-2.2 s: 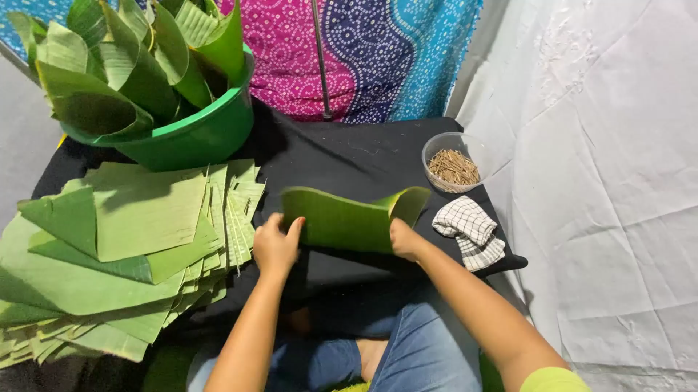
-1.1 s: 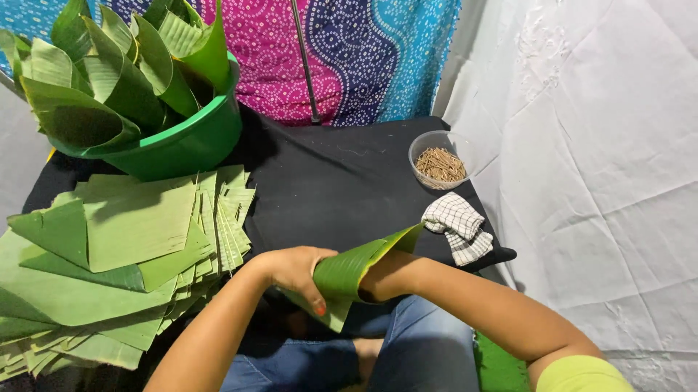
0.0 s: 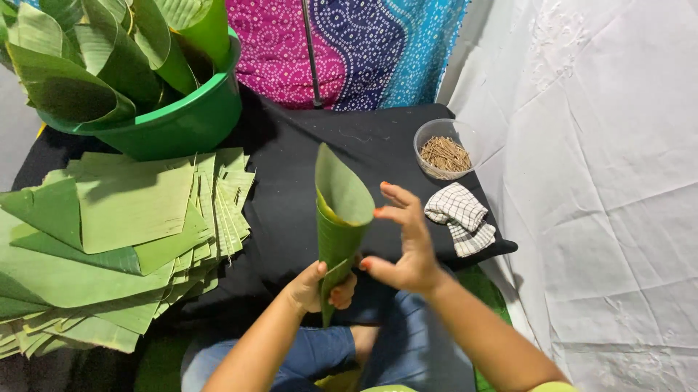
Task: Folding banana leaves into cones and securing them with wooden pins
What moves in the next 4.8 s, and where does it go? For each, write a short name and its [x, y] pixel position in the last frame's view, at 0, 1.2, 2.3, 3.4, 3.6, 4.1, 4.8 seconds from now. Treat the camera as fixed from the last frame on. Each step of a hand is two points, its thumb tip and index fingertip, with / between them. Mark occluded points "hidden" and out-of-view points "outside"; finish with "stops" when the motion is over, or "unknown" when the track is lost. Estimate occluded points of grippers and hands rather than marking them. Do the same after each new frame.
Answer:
glossy green banana leaf: [339, 229] [382, 205] [366, 174] [365, 174] [363, 176] [358, 185] [347, 196]
thin wooden pin: hidden hidden hidden [388, 195] [386, 198] [380, 213] [370, 228]
left hand: [318, 259]/[350, 270] [379, 241]/[363, 218] [367, 196]/[362, 183] [361, 195]/[367, 188] [360, 198]/[364, 189] [353, 213]/[358, 199] [341, 225]/[348, 210]
right hand: [357, 260]/[374, 213] [359, 233]/[390, 192] [432, 173]/[425, 172] [398, 194]/[393, 194] [395, 196]/[392, 198] [389, 210]/[386, 214] [381, 228]/[378, 229]

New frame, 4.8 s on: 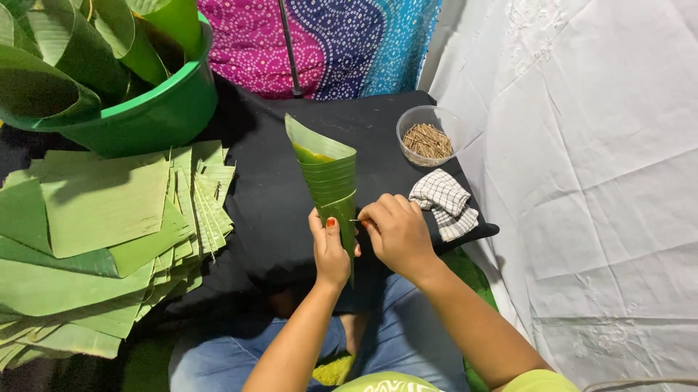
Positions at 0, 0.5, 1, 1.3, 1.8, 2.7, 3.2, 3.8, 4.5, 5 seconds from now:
glossy green banana leaf: [330, 187] [334, 190] [331, 188] [335, 190] [339, 191] [344, 191] [346, 191] [350, 193] [351, 192] [356, 193]
thin wooden pin: [356, 220] [358, 223] [360, 227] [361, 227] [362, 227] [363, 231] [367, 230] stops
left hand: [325, 218]/[332, 202] [331, 223]/[331, 204] [325, 222]/[327, 204] [326, 220]/[333, 206] [329, 222]/[338, 209] [336, 225]/[341, 210] [337, 224]/[342, 208] [339, 227]/[345, 208] [346, 235]/[340, 204] [348, 235]/[346, 206]
right hand: [367, 220]/[364, 220] [361, 224]/[361, 225] [370, 225]/[367, 225] [373, 224]/[362, 215] [367, 222]/[370, 224] [362, 233]/[365, 234] [371, 229]/[375, 229] [372, 230]/[375, 229] [380, 234]/[384, 235] [378, 230]/[384, 227]

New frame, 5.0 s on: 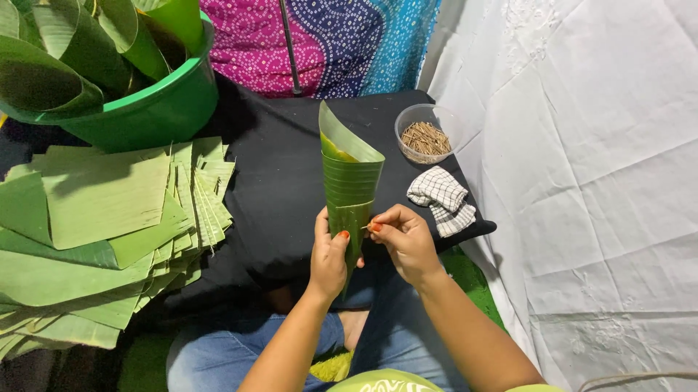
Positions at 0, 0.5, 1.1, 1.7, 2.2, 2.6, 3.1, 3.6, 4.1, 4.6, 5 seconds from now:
glossy green banana leaf: [350, 189] [349, 189] [348, 190] [346, 190] [345, 190] [345, 192] [328, 193] [269, 163] outside outside outside
left hand: [342, 230]/[340, 202] [344, 232]/[335, 201] [343, 232]/[339, 203] [341, 236]/[339, 204] [341, 237]/[336, 202] [342, 238]/[337, 203] [332, 242]/[327, 208] [276, 224]/[269, 178] [55, 118]/outside [63, 133]/[6, 81] [64, 186]/[12, 163]
right hand: [373, 225]/[378, 223] [366, 231]/[369, 231] [372, 226]/[376, 224] [369, 228]/[371, 225] [371, 228]/[372, 224] [365, 235]/[368, 231] [341, 239]/[355, 205] [279, 221]/[295, 160] [65, 106]/outside [89, 136]/[45, 80] [137, 155]/[122, 116]

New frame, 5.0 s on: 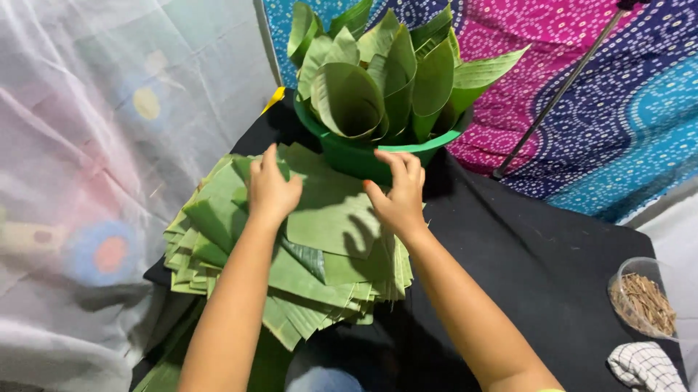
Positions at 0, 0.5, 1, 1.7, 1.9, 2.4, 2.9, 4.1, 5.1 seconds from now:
long split banana leaf strip: [316, 209] [313, 218] [306, 221] [317, 222] [345, 229] [496, 304] [517, 331] [491, 320] [491, 320]
white checkered cloth: [643, 368] [643, 368] [643, 368] [643, 368] [643, 368] [643, 368] [649, 374] [543, 326] [574, 323]
left hand: [296, 180]/[275, 148] [290, 226]/[261, 201] [265, 236]/[254, 228] [262, 234]/[255, 231] [273, 232]/[267, 227] [419, 309]/[405, 263] [416, 329]/[412, 303] [413, 349]/[408, 307] [415, 350]/[407, 313]
right hand: [364, 185]/[375, 153] [357, 252]/[358, 240] [369, 259]/[373, 249] [391, 241]/[392, 232] [427, 256]/[428, 250] [584, 340]/[593, 334] [632, 390]/[649, 375] [544, 345]/[542, 327] [569, 337]/[572, 322]

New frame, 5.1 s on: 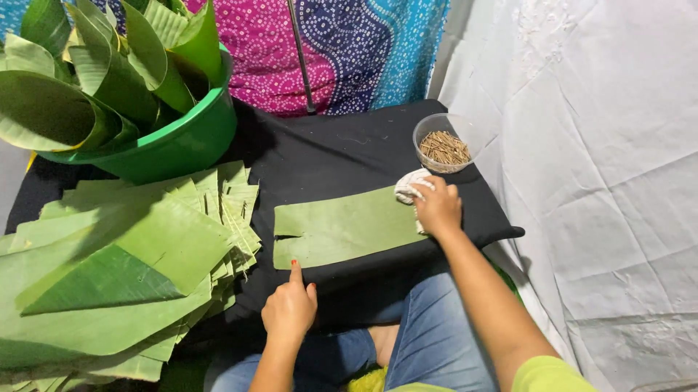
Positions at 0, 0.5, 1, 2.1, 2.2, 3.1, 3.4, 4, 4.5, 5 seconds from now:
long split banana leaf strip: [349, 226] [349, 226] [349, 226] [350, 281] [345, 263] [355, 212] stops
white checkered cloth: [413, 188] [363, 230] [459, 200] [479, 208] [479, 208] [461, 198] [467, 207] [297, 222] [419, 188] [309, 205]
left hand: [312, 288]/[293, 264] [311, 289]/[292, 263] [298, 289]/[290, 277] [252, 323]/[252, 312] [249, 296]/[249, 284] [299, 269]/[284, 258] [293, 264]/[277, 249] [304, 260]/[295, 253] [302, 258]/[291, 245] [303, 260]/[292, 248]
right hand: [416, 201]/[413, 189] [371, 243]/[365, 233] [466, 216]/[465, 195] [453, 237]/[448, 236] [452, 221]/[444, 214] [456, 209]/[461, 194] [474, 198]/[474, 195] [295, 237]/[289, 229] [420, 198]/[417, 192] [311, 214]/[304, 210]

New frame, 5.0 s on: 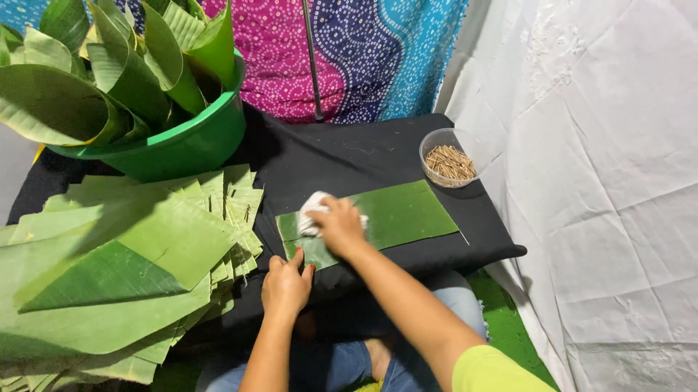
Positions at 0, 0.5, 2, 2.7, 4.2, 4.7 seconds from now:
long split banana leaf strip: [369, 221] [369, 221] [354, 269] [328, 252] [352, 250] [355, 235]
white checkered cloth: [318, 212] [380, 207] [500, 227] stops
left hand: [309, 268]/[298, 254] [310, 268]/[299, 254] [273, 310]/[276, 299] [236, 279]/[243, 269] [279, 280]/[275, 264] [275, 245]/[273, 238]
right hand: [319, 221]/[312, 217] [379, 211]/[376, 209] [446, 256]/[443, 235] [404, 212]/[399, 198] [423, 218]/[425, 208] [342, 286]/[342, 258]

